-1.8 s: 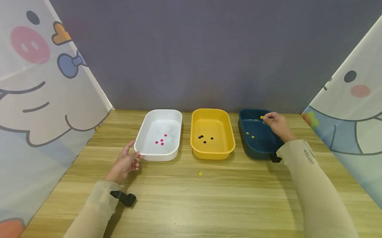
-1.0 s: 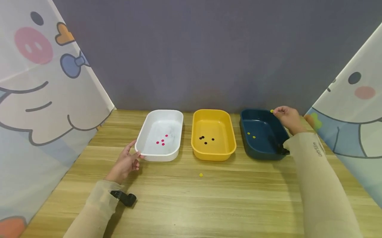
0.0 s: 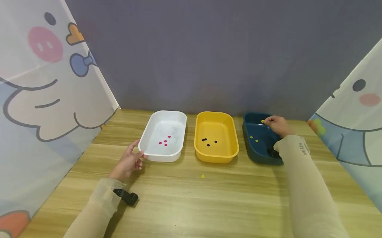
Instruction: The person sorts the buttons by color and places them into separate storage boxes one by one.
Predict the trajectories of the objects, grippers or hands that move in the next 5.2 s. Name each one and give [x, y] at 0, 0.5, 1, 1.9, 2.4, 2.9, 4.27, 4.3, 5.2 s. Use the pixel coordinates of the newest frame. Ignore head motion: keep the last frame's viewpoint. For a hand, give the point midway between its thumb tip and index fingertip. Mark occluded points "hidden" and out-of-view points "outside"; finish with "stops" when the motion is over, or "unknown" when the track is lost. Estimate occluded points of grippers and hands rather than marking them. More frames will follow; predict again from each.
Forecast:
small yellow button: [263, 121] [260, 125] [253, 135] stops
right hand: [267, 122] [265, 128] [262, 120] [248, 129] [236, 144] [224, 156] [204, 179] [204, 179] [202, 181]

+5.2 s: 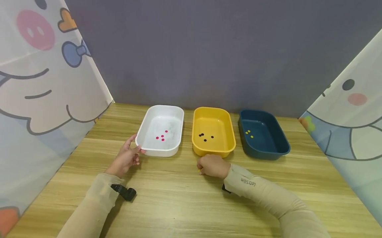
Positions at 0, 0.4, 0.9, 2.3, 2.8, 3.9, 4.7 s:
small yellow button: [200, 171] [200, 171] [199, 171] [197, 171] [201, 172] [218, 167] [251, 167]
right hand: [200, 176] [201, 174] [201, 175] [198, 176] [202, 174] [221, 168] [257, 170]

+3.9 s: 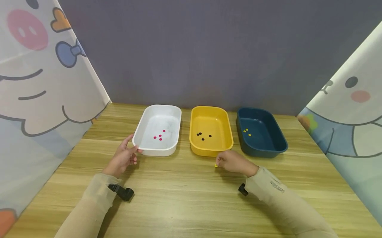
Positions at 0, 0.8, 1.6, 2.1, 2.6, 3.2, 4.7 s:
small yellow button: [216, 166] [248, 166] [255, 152] [254, 142] [259, 136] [261, 128] [261, 123]
right hand: [219, 168] [254, 169] [259, 155] [257, 145] [262, 137] [267, 129] [268, 126]

